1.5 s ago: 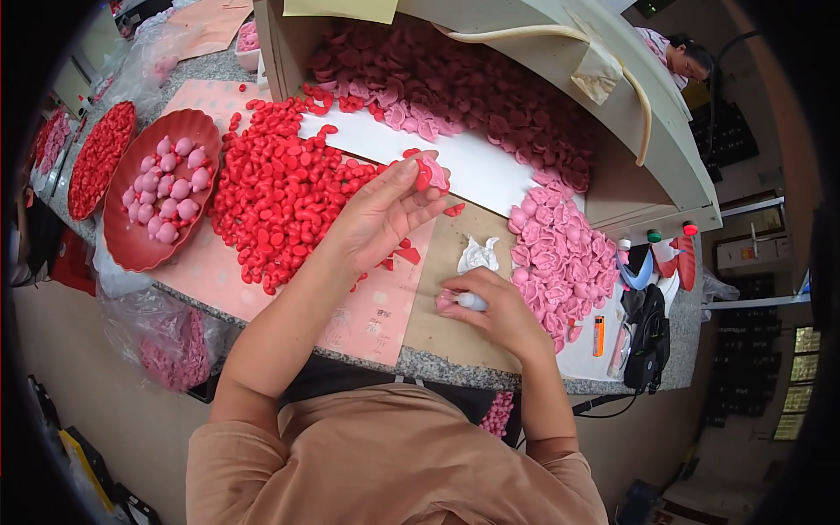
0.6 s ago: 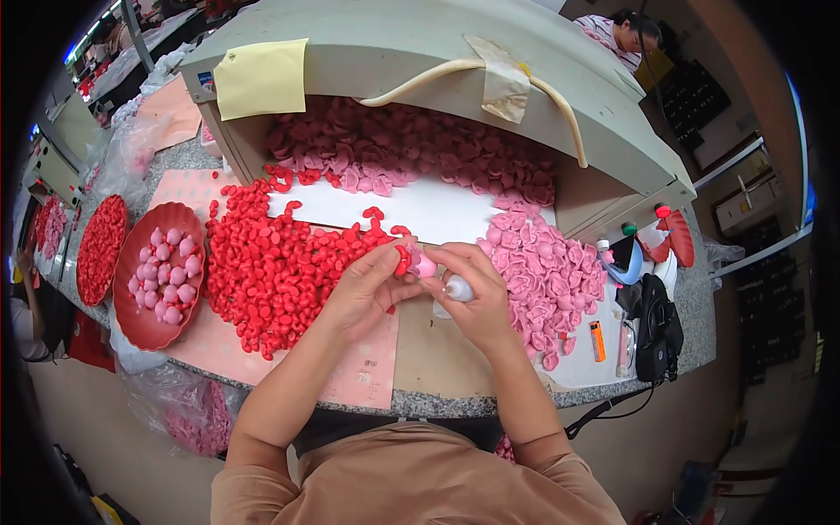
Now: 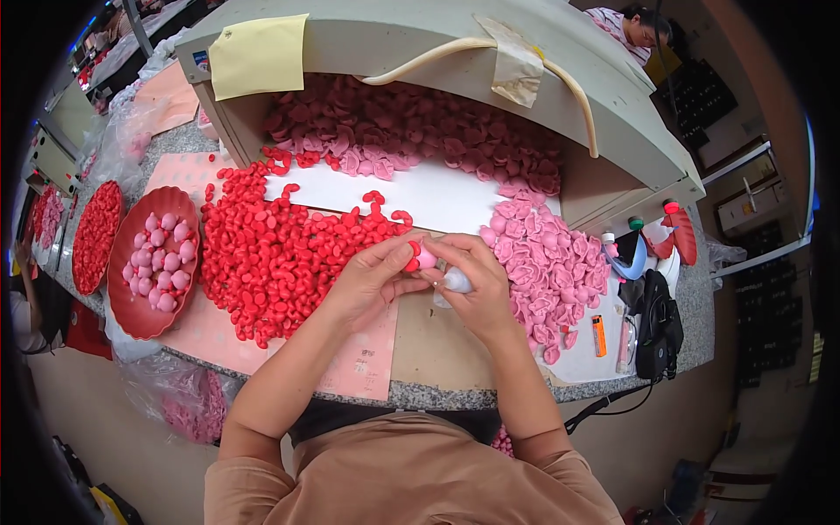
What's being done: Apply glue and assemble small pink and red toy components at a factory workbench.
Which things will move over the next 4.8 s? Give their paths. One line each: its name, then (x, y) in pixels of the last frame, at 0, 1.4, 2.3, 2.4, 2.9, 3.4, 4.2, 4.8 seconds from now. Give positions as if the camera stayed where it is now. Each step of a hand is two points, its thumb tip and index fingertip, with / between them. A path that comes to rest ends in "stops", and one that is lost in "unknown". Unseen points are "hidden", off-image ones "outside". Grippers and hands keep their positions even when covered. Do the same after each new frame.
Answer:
small white glue bottle: (455, 280) (458, 286) (464, 283) (466, 284) (459, 281) (482, 280) (491, 282) (470, 283)
round pink toy with red feet: (420, 257) (424, 270) (417, 269) (418, 272) (411, 271) (440, 266) (450, 269) (425, 265)
left hand: (404, 245)/(424, 235) (403, 281)/(406, 263) (388, 275)/(400, 253) (390, 277)/(401, 257) (388, 275)/(397, 260) (414, 268)/(430, 261) (425, 271)/(435, 260) (402, 272)/(411, 252)
right hand: (427, 276)/(429, 243) (417, 289)/(427, 249) (434, 279)/(432, 254) (432, 279)/(433, 253) (424, 281)/(425, 257) (457, 276)/(452, 255) (464, 276)/(456, 249) (440, 280)/(444, 259)

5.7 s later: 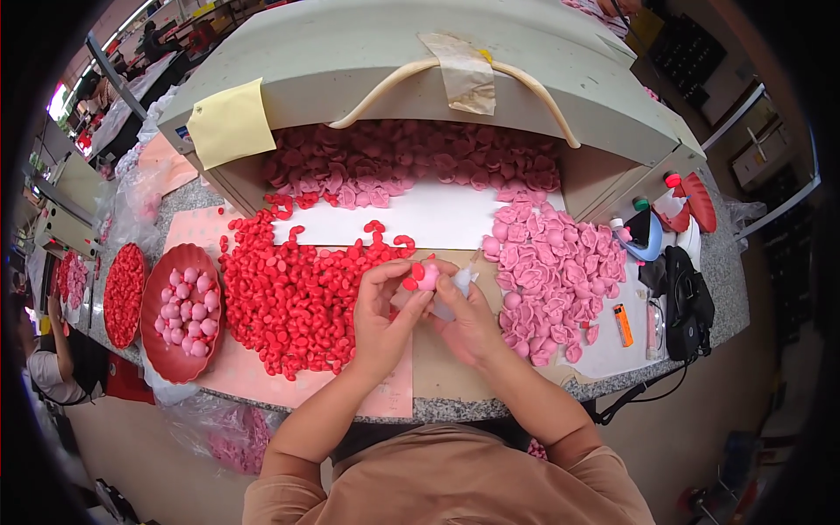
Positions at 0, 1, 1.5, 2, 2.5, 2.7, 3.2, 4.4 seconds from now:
small white glue bottle: (461, 282) (460, 299) (459, 298) (456, 286) (458, 295) (458, 293) (462, 285) (454, 287)
left hand: (421, 297)/(402, 262) (421, 303)/(416, 282) (418, 301)/(415, 280) (422, 300)/(415, 274) (420, 304)/(414, 276) (413, 303)/(410, 279) (405, 289)/(412, 274) (406, 293)/(411, 278)
right hand: (441, 276)/(427, 260) (430, 302)/(426, 275) (431, 301)/(425, 272) (441, 284)/(425, 263) (434, 295)/(428, 270) (434, 292)/(427, 265) (435, 295)/(423, 272) (426, 295)/(417, 274)

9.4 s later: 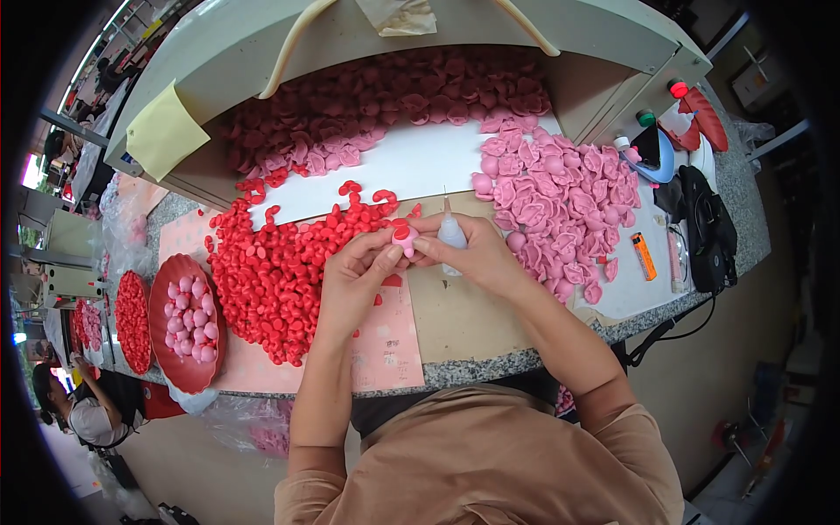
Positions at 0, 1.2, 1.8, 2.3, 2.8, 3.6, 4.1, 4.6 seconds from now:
small white glue bottle: (451, 236) (457, 252) (457, 249) (455, 248) (453, 252) (448, 254) (471, 250) (454, 252)
round pink toy with red feet: (404, 238) (398, 244) (396, 242) (399, 245) (402, 244) (405, 239) (211, 274) hidden
left hand: (395, 251)/(398, 232) (391, 263)/(389, 235) (401, 266)/(387, 227) (397, 263)/(379, 224) (397, 262)/(383, 221) (393, 253)/(389, 223) (215, 271)/(206, 265) (239, 220)/(226, 201)
right hand: (420, 242)/(408, 226) (422, 258)/(411, 231) (419, 257)/(416, 218) (416, 260)/(410, 231) (416, 261)/(408, 226) (410, 260)/(408, 224) (441, 247)/(435, 211) (426, 262)/(423, 218)

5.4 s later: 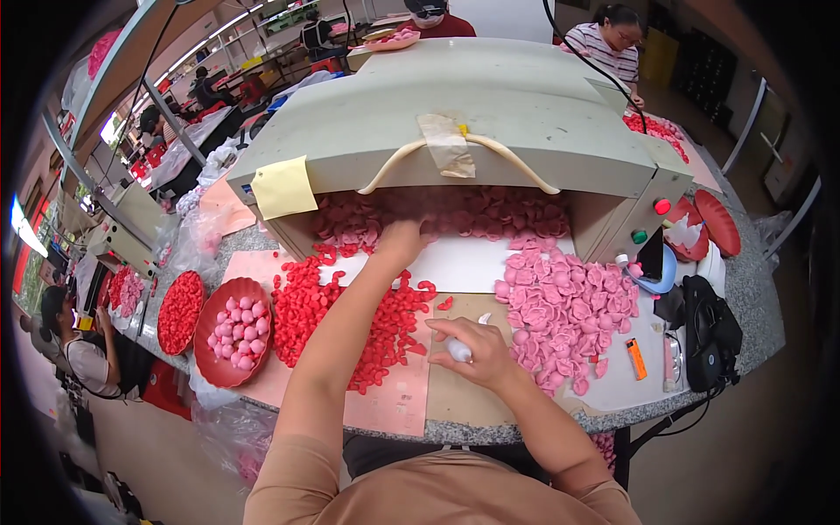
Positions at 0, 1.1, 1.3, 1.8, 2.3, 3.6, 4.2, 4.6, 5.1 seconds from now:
small white glue bottle: (458, 349) (461, 321) (503, 312) (481, 317) (475, 324) (473, 323) (478, 307) (497, 302) (494, 305)
pink toy half-shell: hidden (416, 309) (473, 309) (450, 315) (450, 317) (426, 296) (417, 303) stops
left hand: (433, 236)/(429, 218) (419, 314)/(422, 290) (465, 318)/(470, 292) (447, 321)/(459, 298) (451, 330)/(454, 303) (415, 303)/(426, 279) (405, 308)/(413, 284) stops
right hand: (429, 361)/(433, 322) (442, 319)/(444, 306) (477, 307)/(476, 308) (466, 307)/(461, 308) (461, 314)/(457, 318) (452, 329)/(457, 314) (487, 304)/(479, 297) (498, 297)/(492, 298) (495, 298)/(489, 303)

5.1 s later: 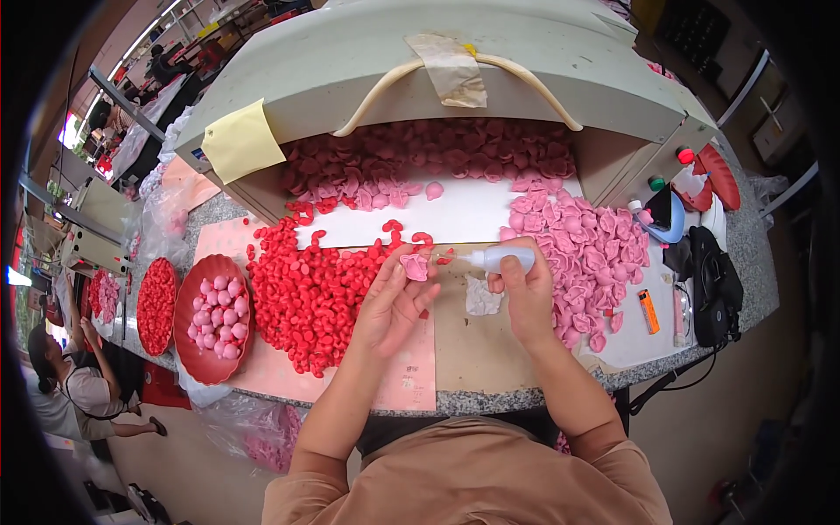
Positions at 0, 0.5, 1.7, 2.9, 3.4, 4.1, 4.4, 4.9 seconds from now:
small white glue bottle: (505, 260) (495, 263) (493, 263) (485, 270) (478, 273) (485, 274) (481, 274) (478, 282)
pink toy half-shell: (415, 266) (479, 401) (443, 267) (423, 267) (432, 272) (439, 271) (438, 272) hidden
small red toy feet piece: (445, 257) (445, 257) (464, 251) (451, 261) (445, 268) (456, 264) (455, 265) (453, 271)
left hand: (397, 270)/(406, 246) (468, 397)/(488, 394) (425, 265)/(440, 249) (407, 266)/(421, 246) (417, 273)/(430, 253) (435, 276)/(440, 256) (435, 274)/(450, 265) (433, 281)/(446, 269)
right hand: (509, 253)/(498, 257) (478, 260)/(489, 248) (466, 262)/(463, 243) (455, 271)/(453, 256) (449, 272)/(445, 260) (457, 273)/(454, 264) (453, 273)/(449, 268) (450, 280)/(449, 277)

